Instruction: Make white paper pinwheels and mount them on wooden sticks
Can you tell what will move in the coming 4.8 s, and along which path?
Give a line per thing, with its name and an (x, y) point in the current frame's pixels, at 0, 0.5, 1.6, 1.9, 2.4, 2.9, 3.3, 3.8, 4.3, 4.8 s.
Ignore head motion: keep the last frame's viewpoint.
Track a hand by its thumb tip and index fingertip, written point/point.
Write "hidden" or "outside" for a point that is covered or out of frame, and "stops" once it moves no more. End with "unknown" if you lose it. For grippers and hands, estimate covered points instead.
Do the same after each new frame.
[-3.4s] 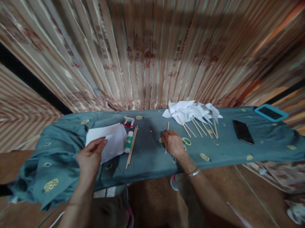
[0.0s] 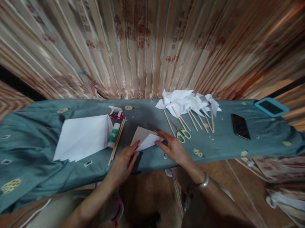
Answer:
square white paper sheet: (144, 139) (140, 139) (139, 140) (139, 139) (143, 138) (145, 138) (149, 142) (146, 143) (139, 147) (136, 149)
left hand: (138, 154)/(141, 143) (147, 167)/(149, 152) (147, 168)/(148, 151) (147, 168)/(148, 151) (146, 168)/(147, 151) (147, 166)/(148, 148) (150, 166)/(152, 151) (153, 169)/(154, 153) (153, 175)/(154, 156) (150, 177)/(152, 160)
right hand: (157, 142)/(155, 133) (152, 139)/(148, 130) (147, 141)/(147, 131) (147, 141)/(147, 130) (156, 138)/(157, 125) (161, 137)/(158, 131) (169, 155)/(162, 146) (157, 145)/(152, 144) (142, 145)/(138, 146) (135, 147)/(133, 148)

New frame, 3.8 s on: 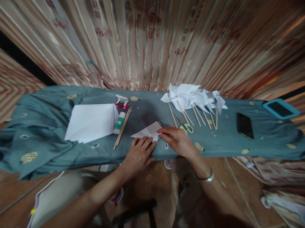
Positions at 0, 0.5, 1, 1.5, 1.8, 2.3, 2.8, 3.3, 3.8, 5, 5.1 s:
square white paper sheet: (149, 132) (142, 136) (139, 137) (138, 137) (139, 137) (142, 134) (142, 134) (146, 130) (147, 132) (145, 134) (145, 134)
left hand: (154, 157)/(156, 143) (153, 162)/(155, 146) (151, 164)/(154, 149) (150, 163)/(154, 149) (150, 163)/(155, 149) (133, 150)/(136, 139) (134, 151)/(136, 140) (135, 151)/(137, 139) (136, 151)/(137, 139) (135, 148)/(137, 140) (135, 148)/(137, 139)
right hand: (160, 135)/(155, 133) (145, 134)/(141, 134) (138, 135)/(136, 136) (136, 136)/(134, 136) (136, 136)/(134, 136) (136, 136)/(133, 135) (136, 136)/(134, 133) (133, 158)/(138, 136) (138, 159)/(139, 138) (148, 135)/(151, 124) (148, 136)/(151, 124)

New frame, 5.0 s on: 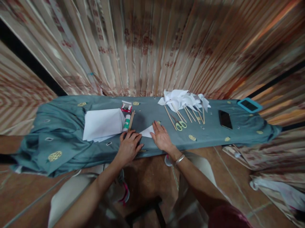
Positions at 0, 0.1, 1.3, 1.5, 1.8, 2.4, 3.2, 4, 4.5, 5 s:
square white paper sheet: (148, 132) (148, 131) (150, 131) (149, 131) (149, 131) (150, 128) (149, 131) (158, 124) (155, 123) (151, 127)
left hand: (142, 143)/(143, 136) (142, 143)/(143, 136) (141, 143)/(143, 136) (141, 143)/(143, 136) (141, 143)/(143, 136) (141, 143)/(143, 136) (147, 135)/(147, 123) (152, 124)/(151, 125) (148, 124)/(147, 124) (148, 127)/(147, 126)
right hand: (151, 133)/(152, 124) (151, 133)/(152, 124) (156, 132)/(154, 124) (157, 132)/(153, 125) (154, 135)/(149, 132) (143, 141)/(143, 129) (148, 136)/(149, 125) (164, 120)/(161, 122) (162, 118)/(161, 119) (153, 121)/(156, 124)

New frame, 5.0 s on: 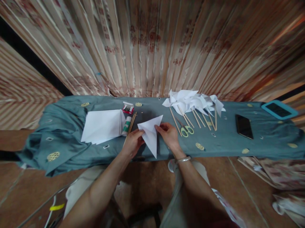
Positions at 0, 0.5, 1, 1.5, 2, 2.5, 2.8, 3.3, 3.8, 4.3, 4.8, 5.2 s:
square white paper sheet: (151, 132) (149, 134) (150, 119) (149, 127) (143, 120) (134, 113) (131, 111) (133, 111) (140, 115) stops
green-handled scissors: (184, 128) (184, 128) (184, 128) (184, 128) (184, 130) (174, 136) (160, 144) (158, 147) stops
left hand: (147, 132)/(147, 130) (149, 131)/(150, 130) (137, 120)/(137, 123) (141, 124)/(140, 120) (133, 119)/(131, 115) (122, 113)/(121, 110) (118, 114)/(119, 109) (121, 114)/(121, 110) (128, 116)/(128, 112) stops
right hand: (155, 125)/(158, 128) (149, 131)/(148, 132) (163, 126)/(162, 126) (165, 127)/(164, 131) (186, 133)/(187, 130) (176, 139)/(174, 133) (162, 146)/(156, 146) (158, 150)/(151, 148) (156, 149)/(150, 147) (156, 148)/(149, 147) (155, 150)/(150, 148) (154, 151)/(150, 149)

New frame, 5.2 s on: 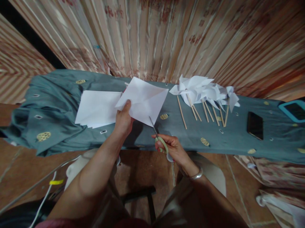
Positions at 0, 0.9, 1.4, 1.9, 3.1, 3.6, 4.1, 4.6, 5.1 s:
square white paper sheet: (143, 101) (147, 103) (147, 103) (150, 106) (152, 108) stops
left hand: (130, 99)/(127, 94) (134, 102)/(132, 97) (134, 102)/(132, 97) (138, 104)/(137, 100) (141, 108)/(141, 105) (142, 108)/(141, 106) (143, 109)/(141, 106) (142, 108)/(141, 106) (139, 107)/(138, 103)
right hand: (156, 142)/(151, 139) (157, 141)/(151, 137) (156, 142)/(152, 138) (158, 141)/(154, 137) (157, 139)/(157, 134) (157, 139)/(155, 134) (156, 139)/(156, 135) (156, 139)/(155, 138) (158, 140)/(156, 140)

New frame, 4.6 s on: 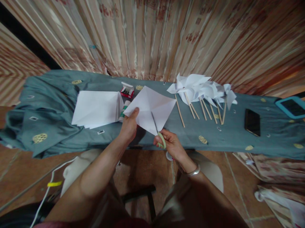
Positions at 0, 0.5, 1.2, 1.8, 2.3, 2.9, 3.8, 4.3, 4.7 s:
square white paper sheet: (150, 109) (148, 108) (158, 128) (167, 106) (149, 103) (135, 92) (135, 94) (134, 93) (133, 93)
green-handled scissors: (159, 133) (158, 134) (181, 118) (182, 113) (171, 116) (153, 136) (151, 133) stops
right hand: (153, 138)/(153, 137) (156, 139)/(154, 139) (176, 123)/(175, 122) (173, 112)/(175, 112) (162, 114)/(164, 114) (153, 141)/(144, 139) (148, 137)/(143, 136) (146, 139)/(143, 136) (144, 140)/(143, 136)

